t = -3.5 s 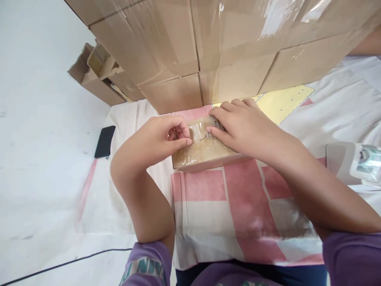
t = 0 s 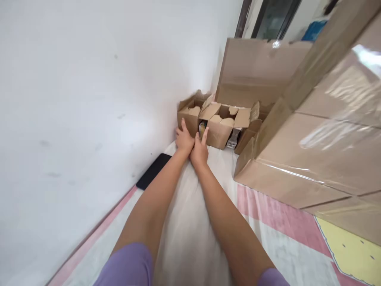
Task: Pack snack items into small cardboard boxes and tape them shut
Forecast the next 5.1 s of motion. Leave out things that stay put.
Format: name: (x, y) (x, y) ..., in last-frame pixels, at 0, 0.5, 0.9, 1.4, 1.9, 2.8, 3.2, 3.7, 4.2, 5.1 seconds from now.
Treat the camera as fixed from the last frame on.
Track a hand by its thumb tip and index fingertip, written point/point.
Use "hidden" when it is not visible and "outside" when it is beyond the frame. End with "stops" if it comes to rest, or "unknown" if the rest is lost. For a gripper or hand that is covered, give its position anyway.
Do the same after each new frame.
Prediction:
small brown cardboard box: (190, 115) (191, 113) (192, 112) (195, 106) (191, 106) hidden hidden hidden hidden hidden
blue snack bag: (202, 130) (202, 130) (202, 125) (204, 123) (200, 127) outside hidden hidden hidden hidden
left hand: (195, 135)/(180, 119) (196, 129)/(181, 119) (197, 131)/(180, 117) (198, 128)/(192, 111) (197, 122)/(193, 119) unknown
right hand: (192, 141)/(194, 130) (191, 141)/(197, 128) (191, 136)/(200, 125) (199, 128)/(200, 123) (221, 117)/(199, 120) unknown

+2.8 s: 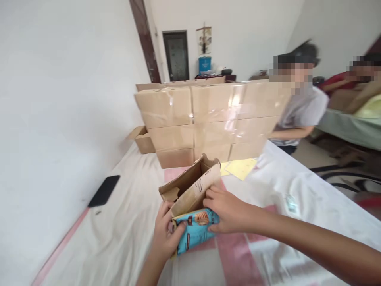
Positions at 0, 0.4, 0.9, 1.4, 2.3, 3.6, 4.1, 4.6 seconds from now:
small brown cardboard box: (190, 191) (291, 258) (310, 276) (275, 255) (297, 265) (266, 239) (264, 237) (266, 239)
blue snack bag: (194, 229) (270, 281) outside (233, 204) hidden hidden hidden hidden
left hand: (182, 218)/(184, 214) (222, 259)/(220, 239) (245, 259)/(238, 236) (216, 237)/(207, 224) (223, 228)/(208, 191) (206, 210)/(208, 201) stops
right hand: (210, 232)/(208, 213) outside/(301, 285) outside/(368, 182) (268, 216)/(248, 210) (311, 217)/(265, 204) (276, 211)/(264, 195) (275, 209)/(262, 195) (277, 211)/(264, 195)

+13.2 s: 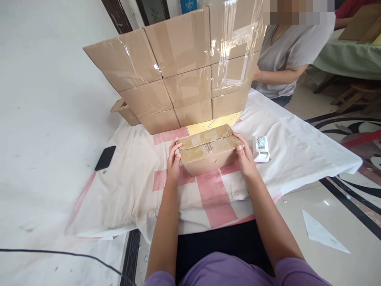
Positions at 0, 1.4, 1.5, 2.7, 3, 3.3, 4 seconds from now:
small brown cardboard box: (209, 151) (201, 143) stops
left hand: (179, 153)/(183, 145) (199, 161)/(185, 143) unknown
right hand: (238, 145)/(233, 133) (263, 146)/(267, 153) (264, 144)/(267, 153) (265, 148)/(265, 153) (265, 152)/(265, 158) (264, 152)/(264, 158) (260, 162)/(262, 169)

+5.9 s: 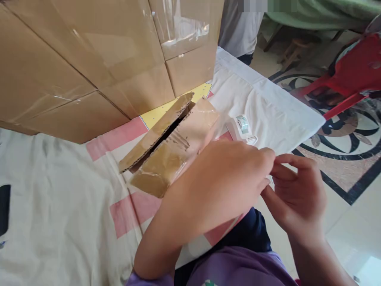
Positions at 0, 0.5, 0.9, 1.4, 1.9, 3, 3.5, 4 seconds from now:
small brown cardboard box: (171, 147) (176, 112) (164, 134) (164, 131) (162, 137) (229, 46) hidden hidden
strip of clear tape: (271, 181) (151, 132) (129, 139) (141, 138) hidden hidden hidden hidden
left hand: (261, 174)/(260, 179) (136, 130)/(147, 133) (122, 133)/(131, 141) (136, 139)/(139, 139) (137, 128)/(126, 125) (71, 144)/(68, 145) (7, 125)/outside (12, 120)/outside
right hand: (253, 186)/(277, 164) (174, 149)/(154, 128) (164, 144)/(153, 126) (162, 142)/(156, 127) (187, 133)/(183, 87) (188, 57)/(201, 28) outside unknown

